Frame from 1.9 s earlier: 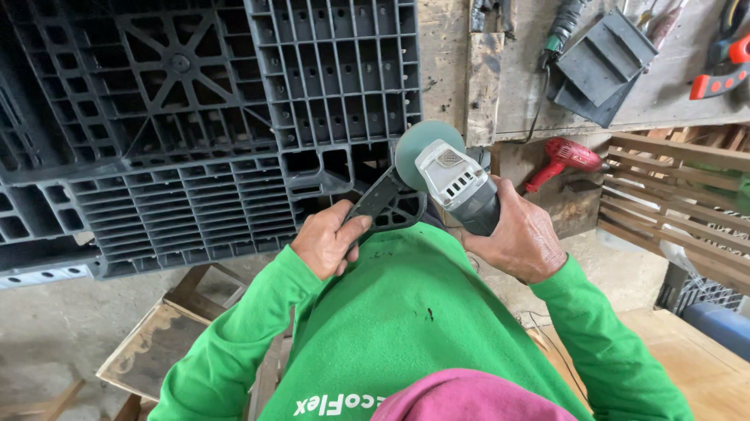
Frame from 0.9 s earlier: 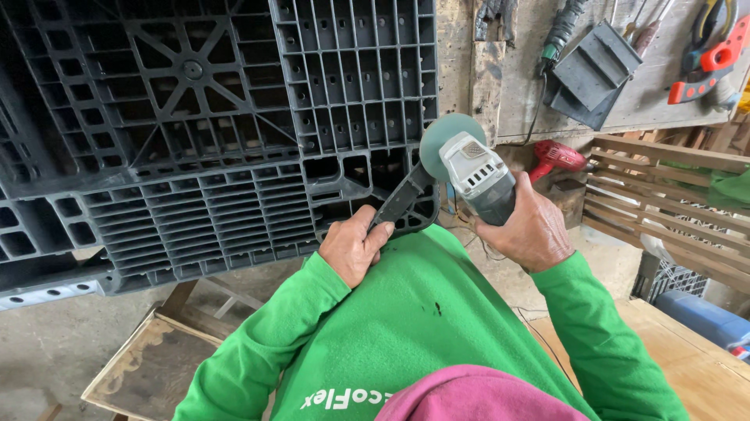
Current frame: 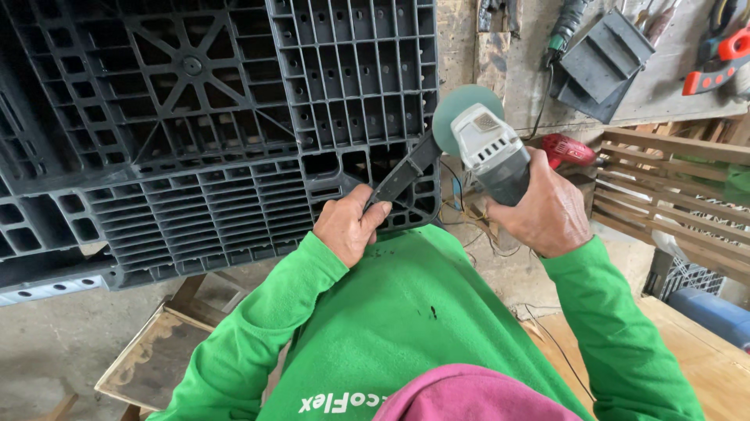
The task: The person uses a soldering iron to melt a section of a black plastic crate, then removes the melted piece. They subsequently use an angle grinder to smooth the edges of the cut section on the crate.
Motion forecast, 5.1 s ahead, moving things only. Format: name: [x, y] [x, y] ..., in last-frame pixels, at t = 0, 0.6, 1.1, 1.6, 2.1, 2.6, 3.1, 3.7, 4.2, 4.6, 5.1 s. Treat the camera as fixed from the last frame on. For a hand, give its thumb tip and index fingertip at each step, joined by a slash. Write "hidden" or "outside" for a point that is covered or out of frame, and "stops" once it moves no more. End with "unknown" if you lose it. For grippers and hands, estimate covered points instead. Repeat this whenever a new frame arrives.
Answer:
angle grinder: [497, 160] [491, 159] [500, 151] [501, 148] [501, 154] [487, 199] [491, 187] [490, 179] [495, 180] [498, 187] [504, 167]
right hand: [484, 203]/[519, 159] [483, 201]/[517, 153] [485, 197]/[519, 156] [492, 196]/[526, 153] [491, 200]/[527, 162] [478, 240]/[506, 200] [488, 231]/[517, 196] [492, 232]/[518, 194] [493, 229]/[522, 188] [499, 226]/[524, 179] [500, 216]/[530, 176]

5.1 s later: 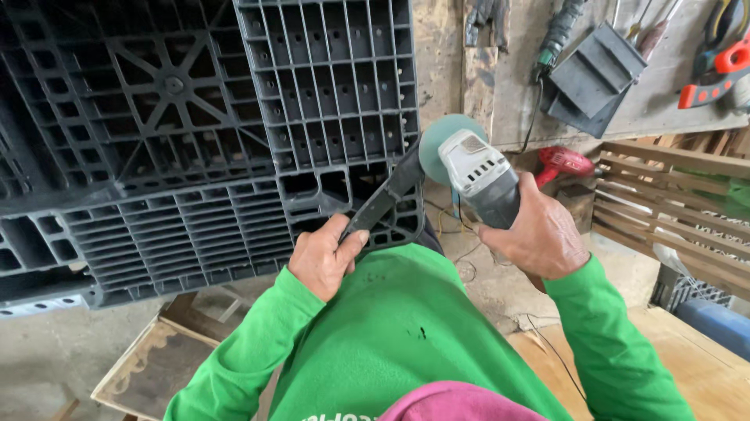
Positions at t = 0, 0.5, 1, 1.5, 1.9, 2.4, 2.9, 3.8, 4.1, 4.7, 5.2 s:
angle grinder: [485, 185] [490, 176] [489, 211] [488, 195] [505, 230] [514, 215] [509, 199] [491, 198] [482, 203] stops
long black plastic piece: [390, 192] [389, 188] [386, 192] [383, 191] [373, 178] [374, 168] [375, 176] [404, 171] [406, 171] [407, 163] [407, 162]
left hand: [363, 236]/[356, 242] [364, 233]/[356, 241] [357, 235]/[356, 243] [354, 231]/[351, 241] [336, 212]/[329, 219] [328, 196]/[322, 197] [335, 205]/[329, 210] [385, 209]/[383, 214] [392, 217]/[386, 222] stops
right hand: [481, 234]/[512, 194] [487, 221]/[524, 183] [472, 249]/[504, 211] [475, 238]/[505, 202] [502, 247]/[491, 217] [530, 215]/[487, 219] [505, 221]/[496, 188] [478, 237]/[505, 188] [465, 240]/[496, 194] [460, 237]/[494, 197] [458, 237]/[491, 194]

